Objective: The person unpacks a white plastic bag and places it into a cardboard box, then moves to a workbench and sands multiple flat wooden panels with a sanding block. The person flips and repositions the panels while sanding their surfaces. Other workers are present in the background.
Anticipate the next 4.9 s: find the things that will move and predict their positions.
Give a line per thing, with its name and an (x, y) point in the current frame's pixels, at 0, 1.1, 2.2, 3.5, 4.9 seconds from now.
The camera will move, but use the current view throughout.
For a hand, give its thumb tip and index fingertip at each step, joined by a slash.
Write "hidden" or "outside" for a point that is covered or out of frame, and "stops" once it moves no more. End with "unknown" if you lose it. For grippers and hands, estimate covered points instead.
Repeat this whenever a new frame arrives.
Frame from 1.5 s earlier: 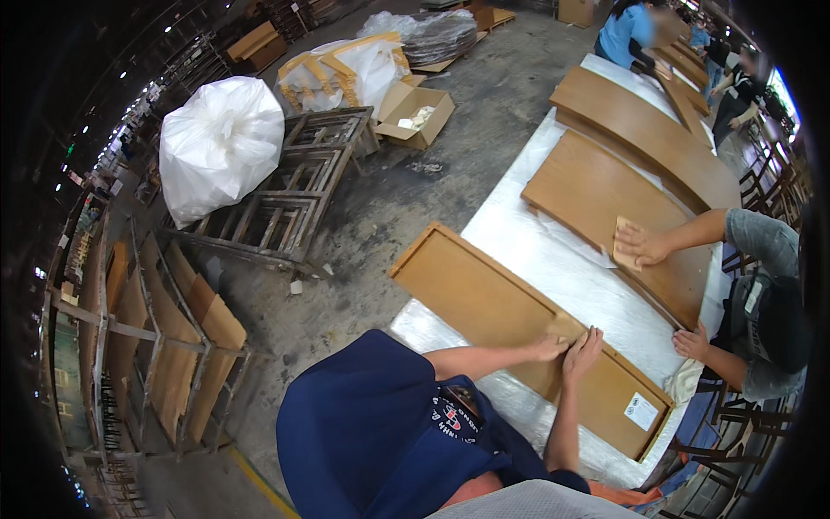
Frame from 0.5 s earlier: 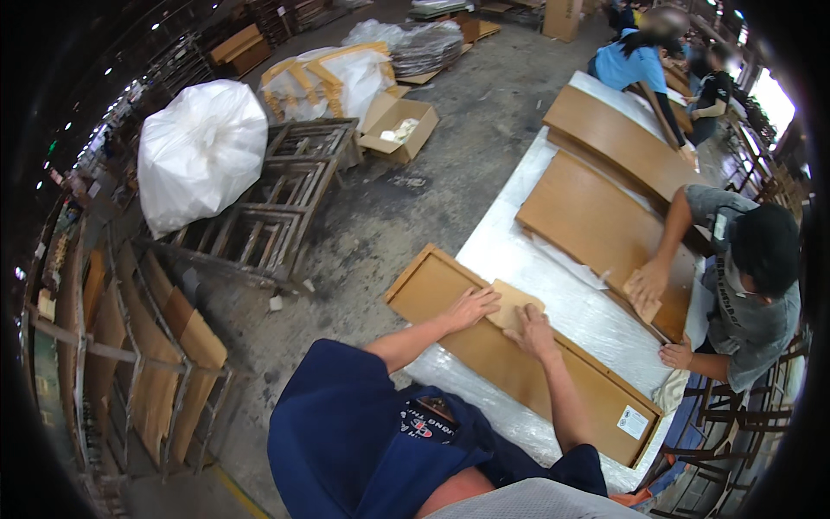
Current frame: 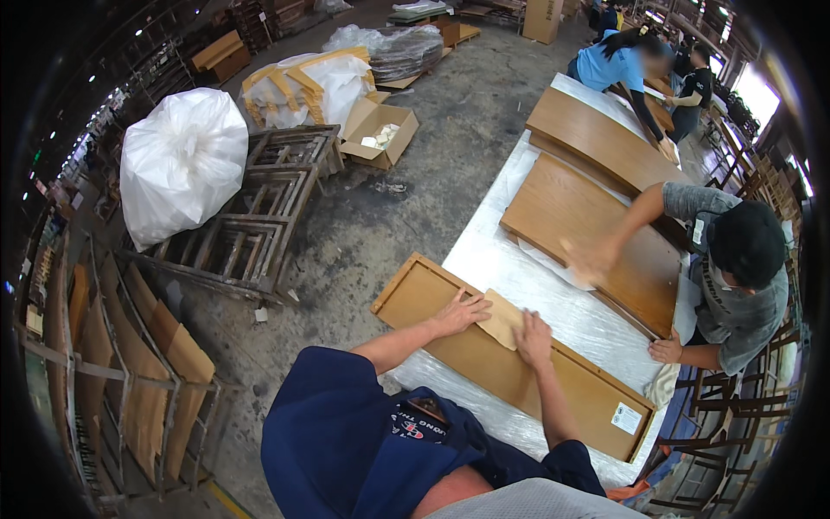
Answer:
long narrow wooden panel: (512, 356) (512, 356) (490, 365) stops
tan sandpaper sheet: (502, 319) (422, 275) (487, 314) (577, 365) (480, 308)
left hand: (472, 321)/(487, 316) (412, 270)/(410, 256) (408, 272)/(408, 266) stops
right hand: (514, 330)/(525, 310) (429, 273)/(434, 268) (469, 303)/(475, 294) (558, 359)/(564, 345) (464, 300)/(471, 293)

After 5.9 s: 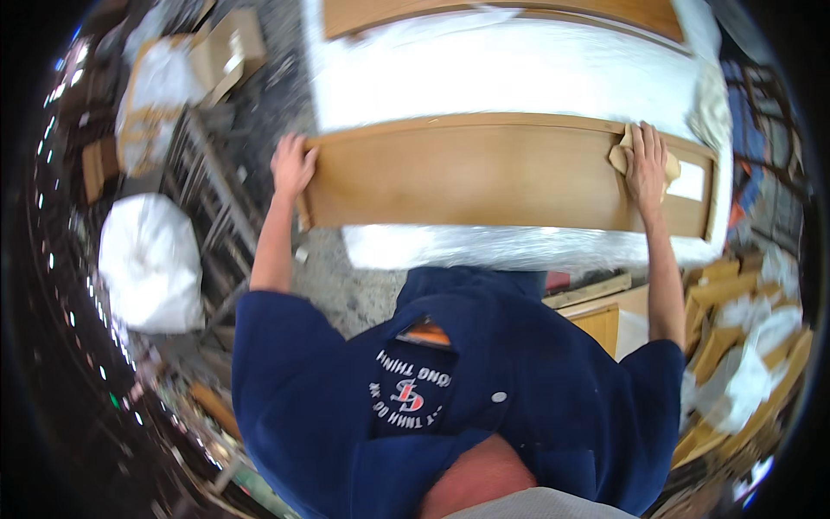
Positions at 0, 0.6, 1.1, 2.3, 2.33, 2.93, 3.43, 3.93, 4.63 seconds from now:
long narrow wooden panel: (499, 171) (490, 153) (502, 150) (515, 140) stops
tan sandpaper sheet: (643, 161) (544, 150) (437, 189) (588, 191) (605, 190) (602, 204) (538, 213) (495, 197) (417, 192)
left hand: (312, 151)/(301, 136) (322, 142)/(311, 133) (317, 179)/(305, 172) (331, 209)/(319, 201) (333, 207)/(317, 197) (363, 184)/(351, 161) (440, 221)/(427, 183) (472, 222)/(487, 192) (399, 222)/(404, 197)
right hand: (624, 147)/(632, 125) (524, 129)/(533, 105) (415, 186)/(411, 161) (551, 165)/(565, 140) (582, 167)/(600, 145) (586, 183)/(606, 166) (507, 203)/(529, 180) (672, 188)/(691, 185) (636, 212)/(658, 201)

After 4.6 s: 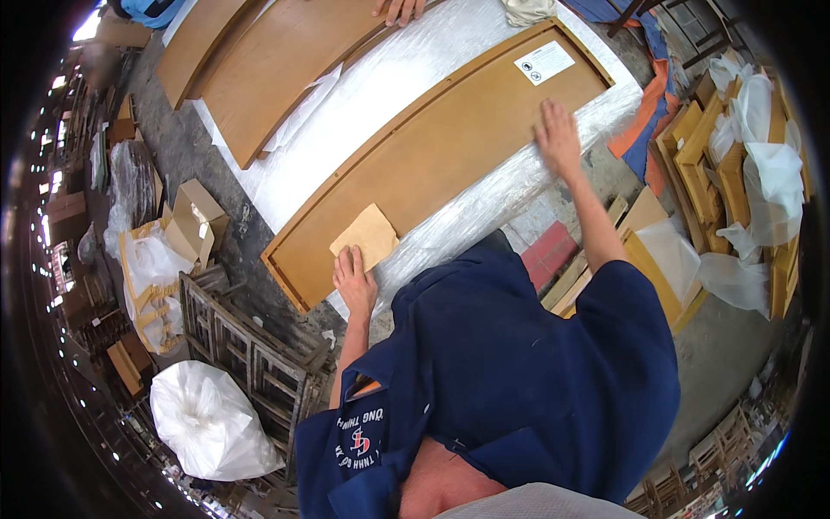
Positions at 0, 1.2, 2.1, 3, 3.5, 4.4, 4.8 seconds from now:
tan sandpaper sheet: (364, 239) (571, 93) (540, 59) (567, 93) (574, 77) (403, 194) (408, 187)
left hand: (367, 271)/(356, 248) (579, 116)/(594, 94) (557, 77)/(558, 56) (568, 112)/(580, 99) (578, 98)/(588, 85) (418, 216)/(415, 188) (429, 210)/(421, 184)
right hand: (537, 126)/(547, 102) (618, 94)/(608, 83) (619, 93)/(609, 83) (623, 91)/(614, 82) (626, 92)/(616, 83) (593, 82)/(602, 70) (542, 112)/(561, 91)

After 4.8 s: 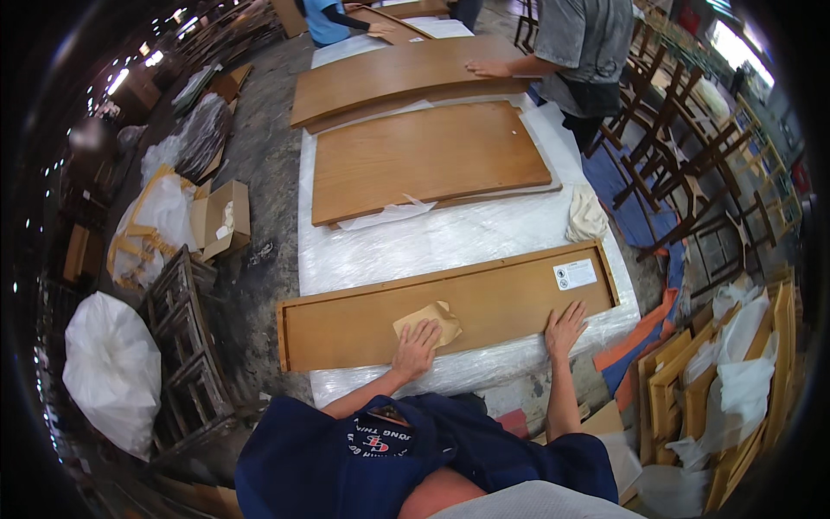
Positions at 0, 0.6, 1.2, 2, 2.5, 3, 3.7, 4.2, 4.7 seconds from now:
tan sandpaper sheet: (428, 326) (391, 326) (539, 316) (582, 304) (582, 309) (587, 305) (467, 327) (306, 360) (266, 382)
left hand: (433, 351)/(439, 329) (402, 350)/(403, 327) (541, 339)/(554, 320) (580, 332)/(595, 313) (586, 331)/(602, 315) (584, 331)/(599, 315) (480, 351)/(487, 326) (321, 374)/(311, 354) (273, 395)/(270, 387)
right hand: (555, 314)/(577, 303) (578, 313)/(598, 307) (588, 319)/(596, 306) (624, 313)/(619, 302) (625, 309)/(623, 302) (626, 312)/(626, 304) (608, 293)/(623, 292) (437, 355)/(436, 331) (393, 315)/(390, 292)

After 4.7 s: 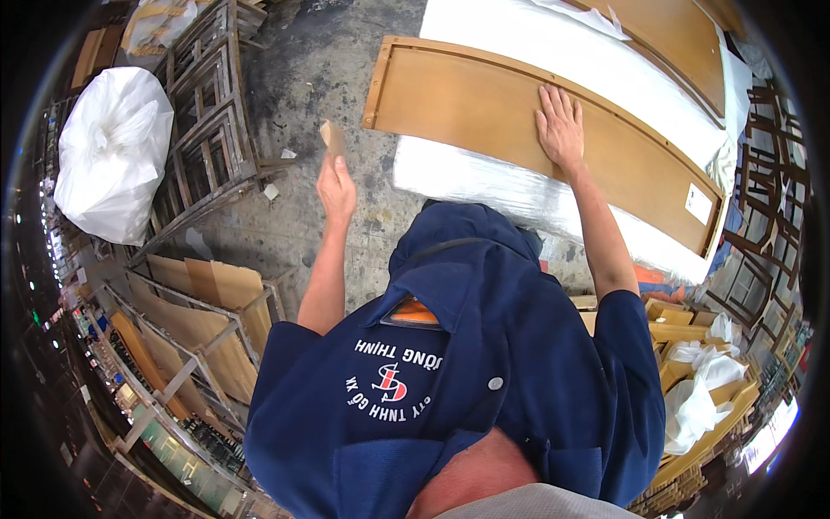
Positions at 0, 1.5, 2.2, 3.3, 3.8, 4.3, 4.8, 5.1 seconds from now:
long narrow wooden panel: (545, 123) (580, 144) (559, 152) (567, 152) (569, 146) (571, 146) (552, 148) (567, 148)
tan sandpaper sheet: (332, 140) (387, 49) (341, 80) (401, 85) (375, 88) (372, 96) (367, 159) (389, 148)
left hand: (339, 160)/(335, 148) (357, 44)/(375, 44) (315, 86)/(329, 83) (404, 114)/(393, 91) (386, 105)/(371, 98) (382, 110)/(374, 120) (367, 149)/(365, 164) (388, 135)/(384, 146)
right hand: (536, 113)/(544, 88) (645, 180)/(654, 173) (547, 155)/(567, 127) (686, 204)/(699, 202) (712, 229)/(710, 234) (707, 257)/(703, 258) (678, 241)/(681, 255) (546, 202)/(532, 196)

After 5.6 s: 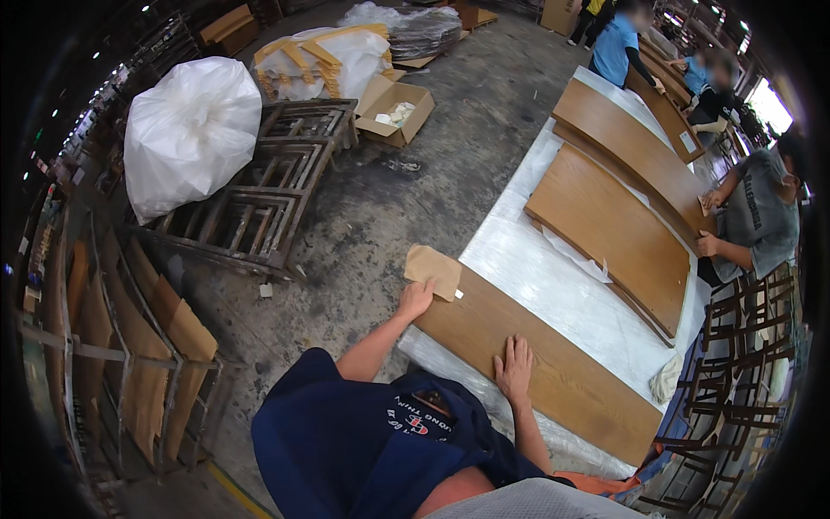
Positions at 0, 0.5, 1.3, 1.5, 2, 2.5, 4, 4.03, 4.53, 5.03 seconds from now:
tan sandpaper sheet: (432, 271) (418, 277) (425, 259) (410, 281) (400, 295) (410, 264) (435, 270) (441, 261) (390, 346) (597, 423)
left hand: (434, 283)/(423, 291) (416, 282)/(411, 283) (424, 261)/(411, 264) (410, 283)/(398, 285) (398, 299)/(392, 308) (413, 280)/(403, 282) (430, 284)/(430, 295) (435, 278)/(435, 289) (385, 352)/(378, 368) (586, 412)/(586, 405)
right hand: (498, 359)/(511, 339) (628, 432)/(640, 437) (650, 427)/(653, 428) (642, 450)/(644, 452) (560, 463)/(567, 461) (459, 365)/(473, 336) (445, 354)/(462, 319) (445, 354)/(462, 319) (453, 354)/(470, 324) (601, 437)/(598, 426)

